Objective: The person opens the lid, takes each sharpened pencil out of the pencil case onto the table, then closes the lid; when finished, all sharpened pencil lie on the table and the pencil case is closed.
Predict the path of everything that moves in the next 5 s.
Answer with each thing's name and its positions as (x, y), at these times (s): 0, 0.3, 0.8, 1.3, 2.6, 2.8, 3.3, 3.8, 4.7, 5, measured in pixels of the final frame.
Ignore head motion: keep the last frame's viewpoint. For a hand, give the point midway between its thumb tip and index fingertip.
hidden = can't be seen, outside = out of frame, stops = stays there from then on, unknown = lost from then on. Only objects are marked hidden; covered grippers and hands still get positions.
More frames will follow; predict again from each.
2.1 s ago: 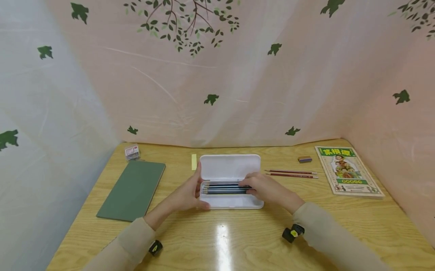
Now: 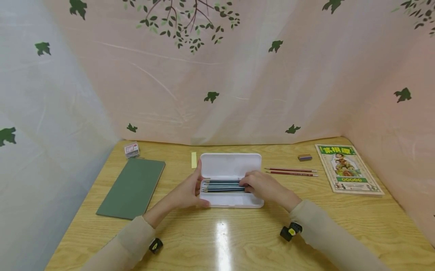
teal pencil: (228, 186) (228, 186) (229, 185) (230, 184) (281, 172) (291, 174) (296, 179) stops
right hand: (244, 189) (244, 188) (244, 188) (244, 188) (296, 176) (302, 177) (309, 181) stops

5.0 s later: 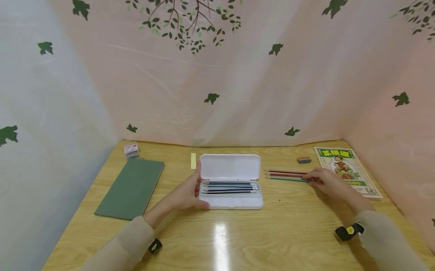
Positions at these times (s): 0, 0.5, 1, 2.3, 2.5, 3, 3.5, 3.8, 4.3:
right hand: (306, 181) (306, 181) (303, 177) (245, 189) stops

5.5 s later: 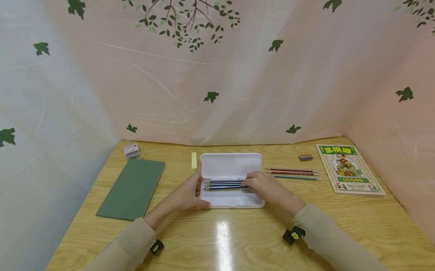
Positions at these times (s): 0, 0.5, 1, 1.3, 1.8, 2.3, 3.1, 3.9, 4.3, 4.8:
dark navy pencil: (229, 187) (229, 186) (230, 185) (237, 182) (262, 173) (292, 173) (298, 184) stops
right hand: (245, 189) (245, 188) (246, 187) (252, 184) (278, 177) (306, 178) (311, 186) stops

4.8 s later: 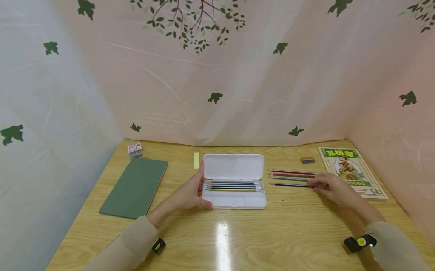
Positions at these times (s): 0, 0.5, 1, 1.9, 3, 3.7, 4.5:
right hand: (310, 188) (296, 180) (269, 182) (249, 185) (245, 190) stops

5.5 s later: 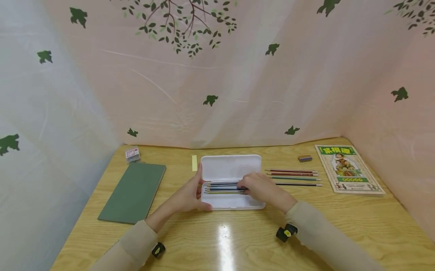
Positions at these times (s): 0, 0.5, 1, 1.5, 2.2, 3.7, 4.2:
dark striped pencil: (228, 187) (228, 187) (228, 187) (229, 187) (230, 187) (284, 177) (298, 185)
right hand: (243, 192) (242, 191) (241, 190) (242, 190) (243, 189) (295, 181) (310, 188)

